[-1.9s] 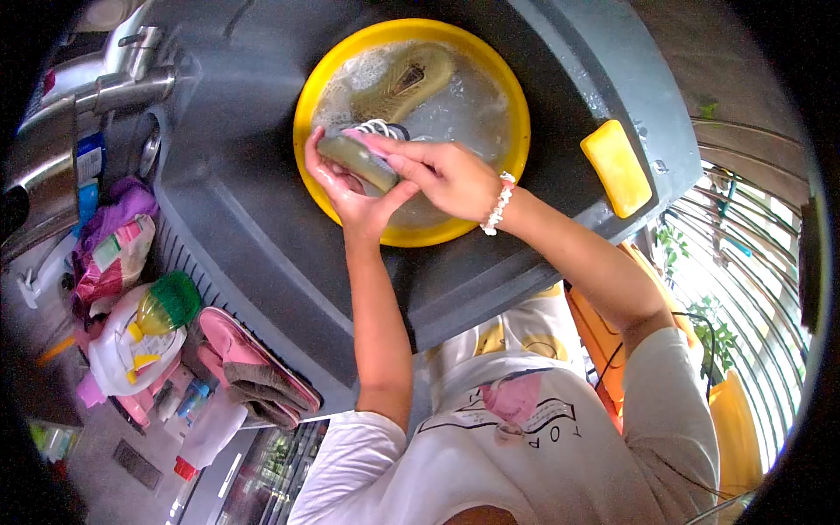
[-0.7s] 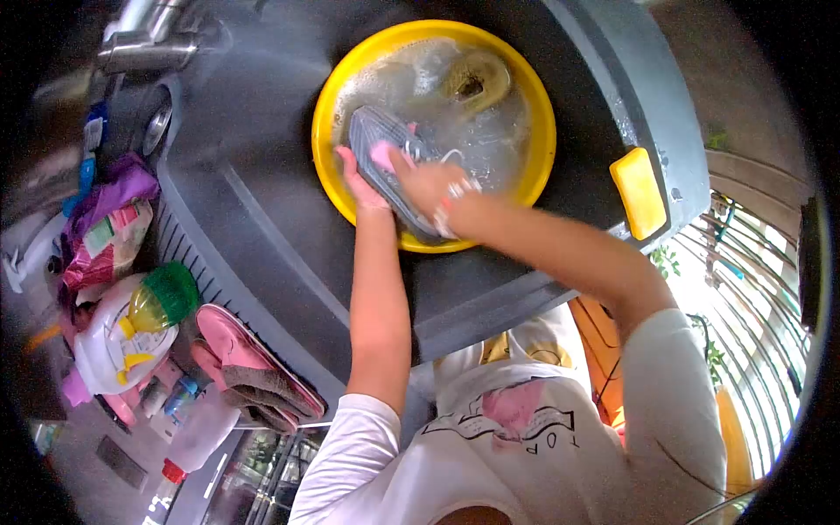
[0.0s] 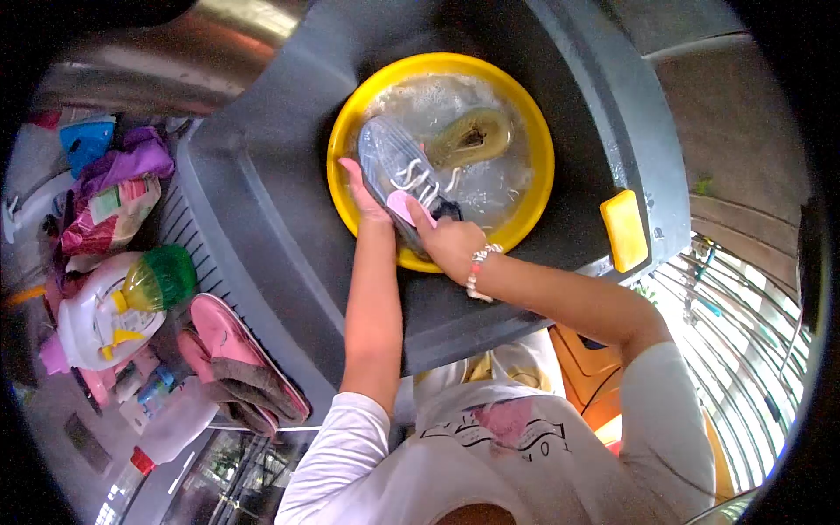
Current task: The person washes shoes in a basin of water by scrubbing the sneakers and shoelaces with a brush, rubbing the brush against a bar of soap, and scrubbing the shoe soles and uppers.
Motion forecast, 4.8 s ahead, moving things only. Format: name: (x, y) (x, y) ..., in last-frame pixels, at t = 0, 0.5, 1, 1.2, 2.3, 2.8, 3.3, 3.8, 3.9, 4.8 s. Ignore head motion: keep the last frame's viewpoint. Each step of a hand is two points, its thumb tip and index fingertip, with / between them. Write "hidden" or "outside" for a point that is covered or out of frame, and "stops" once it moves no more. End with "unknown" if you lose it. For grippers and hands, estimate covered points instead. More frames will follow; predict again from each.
grey knit sneaker: (404, 177) (417, 154) (410, 168) (415, 170) (441, 149) (433, 171) (428, 151) (442, 179) (424, 156) (435, 151)
pink scrubbing brush: (406, 209) (378, 143) (409, 190) (402, 195) (401, 128) (415, 212) (377, 150) (392, 145) (396, 157) (480, 210)
white shoelace: (417, 180) (438, 164) (431, 170) (422, 168) hidden (438, 166) (435, 149) (443, 142) (429, 139) hidden
left hand: (340, 160)/(389, 131) (352, 161)/(399, 129) (348, 160)/(398, 128) (338, 161)/(391, 125) (366, 156)/(412, 128) (352, 160)/(410, 131) (355, 150)/(407, 124) (377, 164)/(414, 145) (370, 159)/(409, 143) (387, 117)/(424, 105)
right hand: (430, 235)/(414, 204) (395, 183)/(388, 156) (426, 220)/(417, 191) (421, 230)/(408, 192) (405, 155)/(405, 118) (432, 238)/(415, 202) (406, 193)/(388, 151) (402, 156)/(394, 135) (412, 176)/(402, 151) (489, 225)/(486, 208)

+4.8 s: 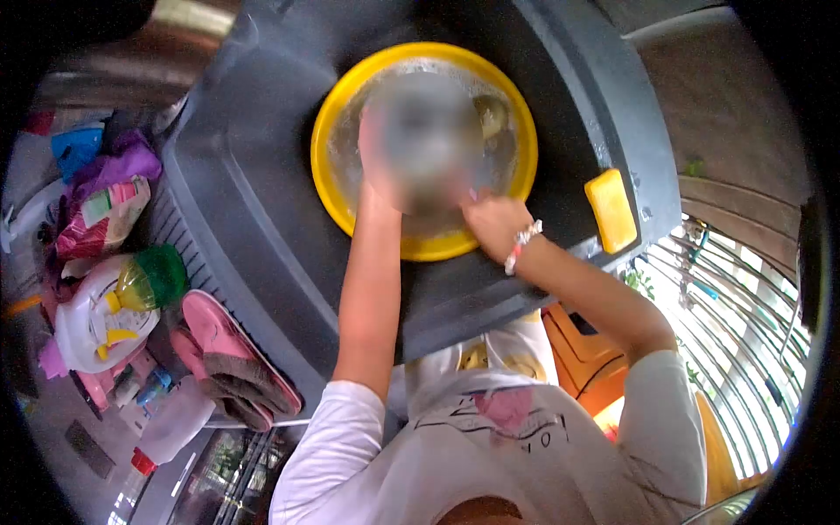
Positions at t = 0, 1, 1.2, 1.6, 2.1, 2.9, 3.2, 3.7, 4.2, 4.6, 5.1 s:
grey knit sneaker: (417, 138) (324, 337) (272, 355) (269, 342) (299, 237) (338, 221) (364, 242) (399, 226) (371, 185) (370, 171) (391, 156)
pink scrubbing brush: (465, 194) (498, 290) (460, 315) (366, 354) (390, 184) (435, 253) (441, 274) (448, 173) (399, 189) (435, 120) hidden
white shoelace: hidden (367, 390) (278, 342) (278, 325) (311, 219) (305, 226) (308, 233) (329, 209) (358, 178) (366, 170) (388, 149)
left hand: (367, 107)/(404, 94) (281, 373)/(313, 327) (247, 402)/(277, 341) (246, 346)/(276, 308) (359, 314)/(244, 286) (296, 238)/(298, 207) (320, 244)/(328, 212) (378, 321)/(362, 314) (357, 211)/(390, 187) (380, 184)/(364, 179) (341, 157)/(366, 134)
right hand: (474, 209)/(471, 193) (477, 277)/(442, 266) (462, 351)/(421, 327) (365, 414)/(359, 366) (368, 254)/(372, 230) (397, 304)/(431, 286) (388, 321)/(417, 300) (397, 226)/(398, 195) (379, 247)/(390, 203) (442, 130)/(445, 99) (427, 117)/(428, 116)

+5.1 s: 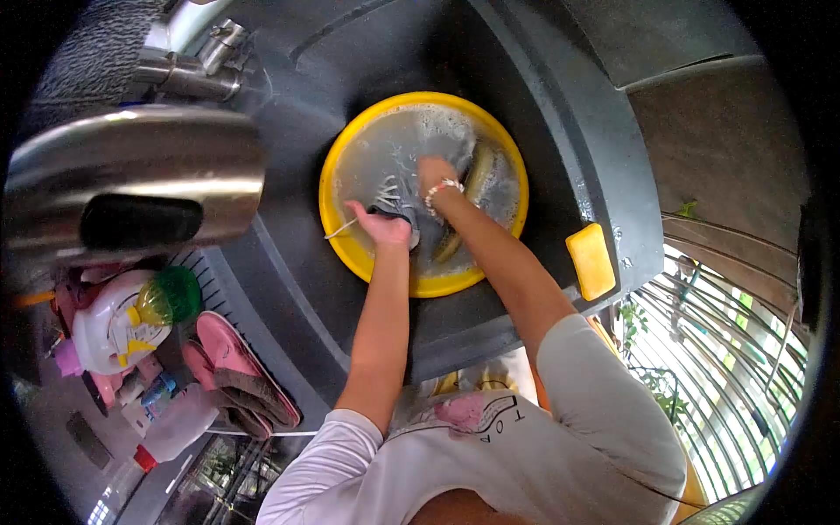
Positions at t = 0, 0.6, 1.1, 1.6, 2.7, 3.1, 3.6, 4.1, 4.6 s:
grey knit sneaker: (391, 199) (390, 188) (391, 195) (388, 199) (392, 295) (386, 279) (377, 247) stops
pink scrubbing brush: hidden hidden hidden (467, 219) hidden hidden (487, 362) stops
white shoelace: (388, 193) hidden hidden (385, 227) (388, 327) (375, 299) (380, 304) (384, 277) (380, 307)
left hand: (345, 199)/(369, 177) (375, 189)/(395, 174) (372, 193)/(390, 181) (359, 225)/(380, 204) (304, 306)/(384, 274) (377, 301)/(393, 275) (395, 269)/(397, 249) (382, 264)/(383, 246) (379, 261)/(380, 244)
right hand: (426, 163)/(427, 161) (404, 176)/(403, 167) (409, 213)/(406, 196) (473, 233)/(471, 220) (440, 337)/(446, 324) (409, 329)/(411, 311) (391, 293)/(401, 275) (400, 254)/(399, 238) (368, 286)/(388, 272)

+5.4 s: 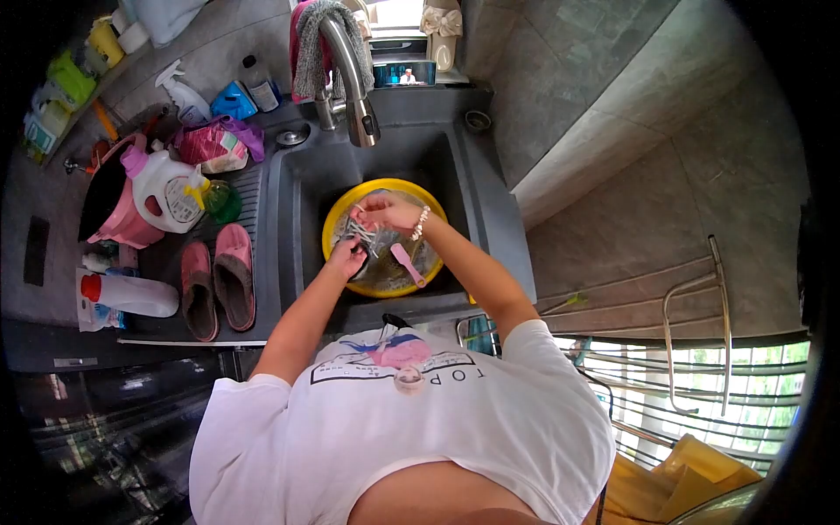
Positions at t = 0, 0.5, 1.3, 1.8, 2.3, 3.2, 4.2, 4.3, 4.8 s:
grey knit sneaker: (360, 234) (363, 225) (369, 233) (359, 249) (351, 220) (352, 233) (360, 227) (358, 222) (342, 224)
white shoelace: (360, 230) (360, 230) (363, 233) (362, 248) (360, 236) (355, 237) (361, 231) (358, 225) (352, 235)
left hand: (358, 234)/(357, 232) (352, 235)/(354, 229) (366, 239)/(366, 235) (356, 255)/(357, 249) (348, 237)/(345, 232) (361, 255)/(360, 243) (354, 238)/(351, 230) (345, 234)/(343, 225) (330, 238)/(329, 233)
right hand: (360, 218)/(353, 220) (386, 240)/(380, 235) (368, 203)/(369, 224) (375, 222)/(385, 236) (404, 271)/(401, 270) (364, 244)/(361, 235) (375, 231)/(371, 238) (401, 209)/(391, 216) (418, 229)/(413, 229)

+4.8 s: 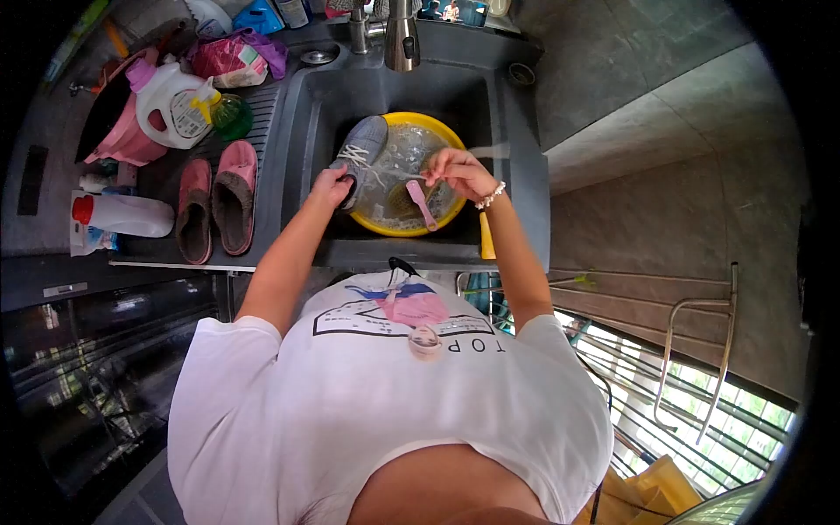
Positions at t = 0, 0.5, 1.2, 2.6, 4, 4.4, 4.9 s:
grey knit sneaker: (360, 152) (371, 145) (385, 159) (392, 165) (379, 173) (374, 178) (376, 180)
white shoelace: (370, 163) (371, 155) (391, 177) (385, 165) (383, 174) (376, 173) (400, 178)
left hand: (344, 165)/(344, 160) (350, 159)/(358, 155) (375, 170)/(378, 163) (365, 175)/(364, 167) (362, 162)/(364, 160) (351, 171)/(355, 164) (353, 174)/(356, 171)
right hand: (445, 169)/(440, 167) (403, 172)/(402, 167) (385, 148)/(388, 157) (387, 183)/(394, 178) (409, 144)/(395, 148) (415, 137)/(399, 140) (422, 116)/(407, 119)

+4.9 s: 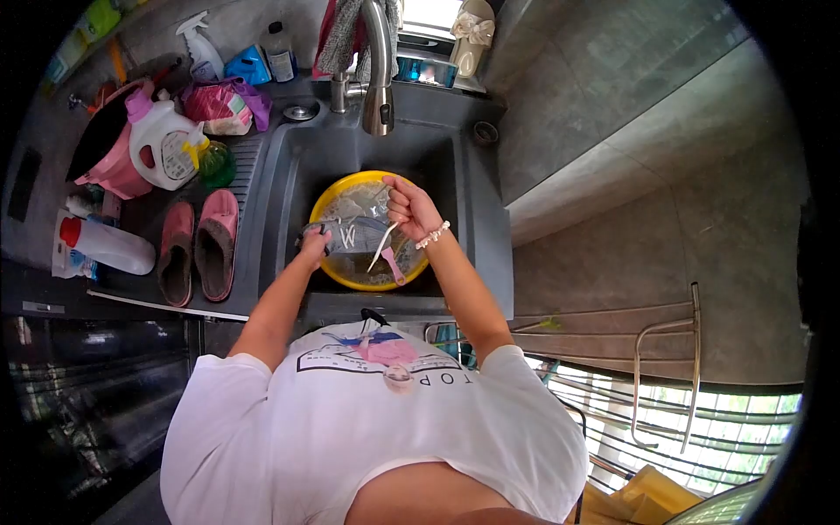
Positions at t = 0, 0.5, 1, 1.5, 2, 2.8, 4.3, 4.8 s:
grey knit sneaker: (349, 236) (349, 228) (355, 225) (359, 233) (359, 222) (338, 222) (359, 224) (361, 218)
white shoelace: (374, 236) (353, 219) (366, 215) (370, 225) (369, 213) (362, 220) stops
left hand: (328, 230)/(331, 227) (327, 235)/(328, 231) (336, 233)/(338, 227) (334, 232)/(338, 229) (334, 225)/(336, 221) (311, 228)/(316, 224) (335, 223)/(339, 218) (334, 218)/(339, 213)
right hand: (395, 179)/(381, 182) (391, 213)/(396, 209) (358, 236)/(362, 231) (347, 239)/(357, 250) (369, 229)/(374, 234) (395, 235)/(389, 243) (360, 232)/(366, 236) (370, 210)/(376, 222)

